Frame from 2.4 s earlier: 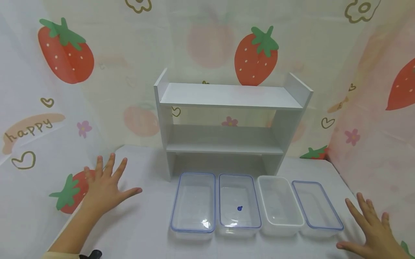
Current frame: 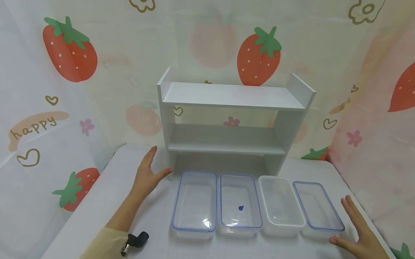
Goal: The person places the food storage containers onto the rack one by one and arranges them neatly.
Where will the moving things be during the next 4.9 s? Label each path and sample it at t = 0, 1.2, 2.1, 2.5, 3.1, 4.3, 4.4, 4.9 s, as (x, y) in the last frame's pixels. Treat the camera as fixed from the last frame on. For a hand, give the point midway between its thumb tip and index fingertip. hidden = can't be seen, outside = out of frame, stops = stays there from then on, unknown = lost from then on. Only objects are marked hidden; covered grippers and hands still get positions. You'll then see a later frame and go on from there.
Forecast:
small clear container with blue-rimmed lid: (318, 209) (318, 209) (317, 209) (318, 210) (317, 209) (328, 192) (327, 192) (319, 182)
left hand: (165, 156) (173, 151) stops
right hand: (323, 212) (318, 214) (314, 213) (314, 214) (313, 213) (327, 201) (326, 199) (319, 191)

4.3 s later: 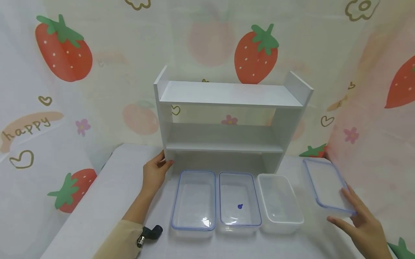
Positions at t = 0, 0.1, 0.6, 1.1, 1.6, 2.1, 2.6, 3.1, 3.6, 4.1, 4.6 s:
small clear container with blue-rimmed lid: (326, 189) (325, 189) (318, 180) (311, 173) (301, 167) (291, 158) (285, 151) (278, 140) (270, 122) (255, 107) (241, 94)
right hand: (325, 198) (324, 196) (318, 188) (312, 183) (304, 178) (297, 170) (292, 164) (286, 154) (278, 136) (262, 117) (245, 103)

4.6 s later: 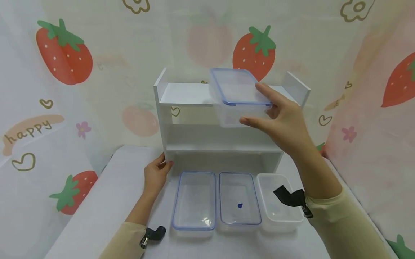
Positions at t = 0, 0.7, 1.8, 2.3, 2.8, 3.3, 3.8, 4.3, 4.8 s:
small clear container with blue-rimmed lid: (239, 95) (220, 86) (202, 81) (194, 81) (191, 82) (188, 82) stops
right hand: (243, 104) (224, 93) (204, 85) (197, 86) (194, 86) (191, 86) (190, 86) (196, 86) (204, 96)

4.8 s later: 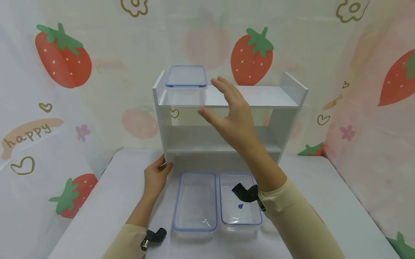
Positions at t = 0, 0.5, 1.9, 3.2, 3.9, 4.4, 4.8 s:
right hand: (203, 97) (224, 113) (269, 164) (277, 198) (279, 204) stops

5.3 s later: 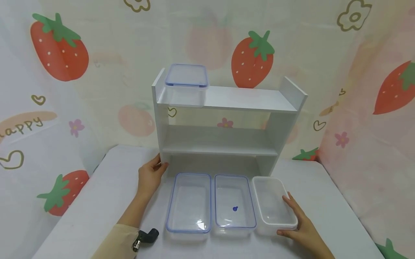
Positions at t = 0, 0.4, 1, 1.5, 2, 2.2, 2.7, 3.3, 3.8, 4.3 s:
clear container with white lid: (274, 206) (274, 206) (275, 204) (278, 202) (280, 197) (282, 195) (287, 188) (293, 176) (301, 162) (305, 146)
right hand: (272, 208) (273, 207) (275, 206) (278, 204) (281, 201) (283, 198) (288, 192) (297, 181) (306, 170) (310, 154)

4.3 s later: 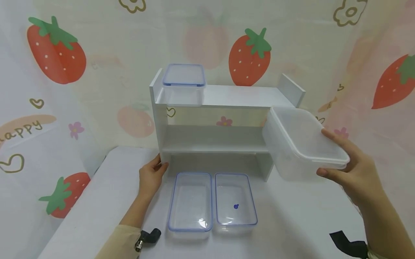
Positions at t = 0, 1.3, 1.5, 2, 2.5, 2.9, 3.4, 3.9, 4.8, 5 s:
clear container with white lid: (304, 142) (294, 106) (290, 103) (282, 93) (277, 88) (274, 85) (272, 85) (268, 86) stops
right hand: (309, 150) (300, 108) (296, 104) (289, 94) (283, 88) (279, 85) (275, 83) (271, 84) stops

